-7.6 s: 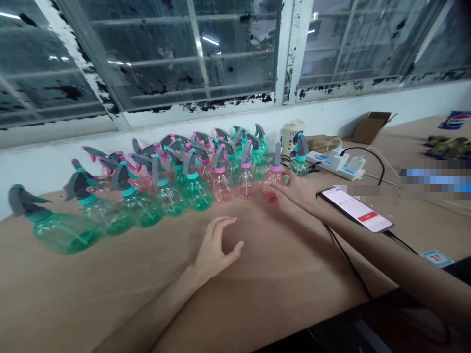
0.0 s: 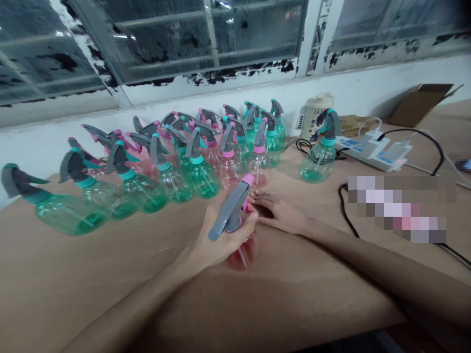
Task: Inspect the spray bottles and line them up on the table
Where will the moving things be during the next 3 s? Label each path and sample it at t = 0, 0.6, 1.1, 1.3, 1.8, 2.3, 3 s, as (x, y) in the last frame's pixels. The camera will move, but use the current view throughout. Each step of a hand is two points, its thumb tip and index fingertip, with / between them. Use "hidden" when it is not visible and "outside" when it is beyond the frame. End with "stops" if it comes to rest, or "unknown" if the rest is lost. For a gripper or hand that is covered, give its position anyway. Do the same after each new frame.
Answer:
pink spray bottle: (240, 235) (239, 236) (278, 211) (300, 180) (290, 159) stops
green spray bottle: (321, 157) (321, 157) (321, 157) (321, 157) (321, 157) (321, 157) (324, 180)
left hand: (254, 213)/(253, 209) (257, 217)/(250, 190) (257, 229)/(245, 188) (253, 227)/(249, 207) (250, 228)/(251, 216) (251, 227)/(251, 215) (254, 230)/(254, 216)
right hand: (253, 222)/(248, 204) (257, 245)/(251, 210) (266, 239)/(271, 203) (291, 199)/(302, 170) (281, 170)/(294, 154) (319, 161)/(334, 147) (313, 197)/(329, 164)

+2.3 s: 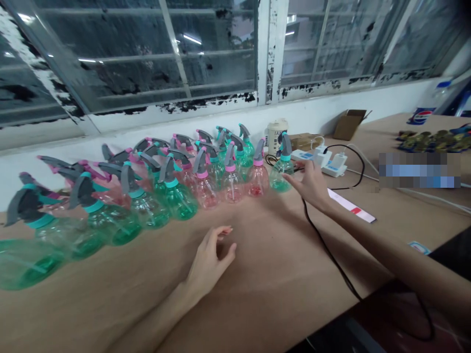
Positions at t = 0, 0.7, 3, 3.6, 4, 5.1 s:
green spray bottle: (283, 169) (285, 193) (202, 264) stops
left hand: (230, 244)/(230, 232) (233, 246)/(232, 233) (217, 241)/(216, 227) (221, 237)/(221, 221) (221, 238)/(219, 223) (224, 237)/(223, 220)
right hand: (283, 175)/(294, 163) (281, 207)/(291, 178) (239, 227)/(234, 219) stops

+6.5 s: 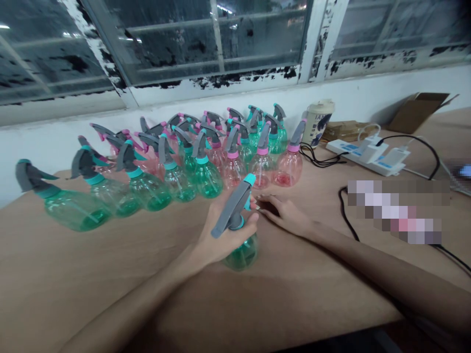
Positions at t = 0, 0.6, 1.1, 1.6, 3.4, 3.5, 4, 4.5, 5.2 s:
green spray bottle: (239, 236) (239, 235) (239, 234) (240, 231) (324, 162) (324, 162) (319, 160) (326, 163) (323, 223)
right hand: (263, 211)/(258, 201) (263, 211)/(258, 201) (263, 211)/(258, 200) (250, 280)/(241, 218) unknown

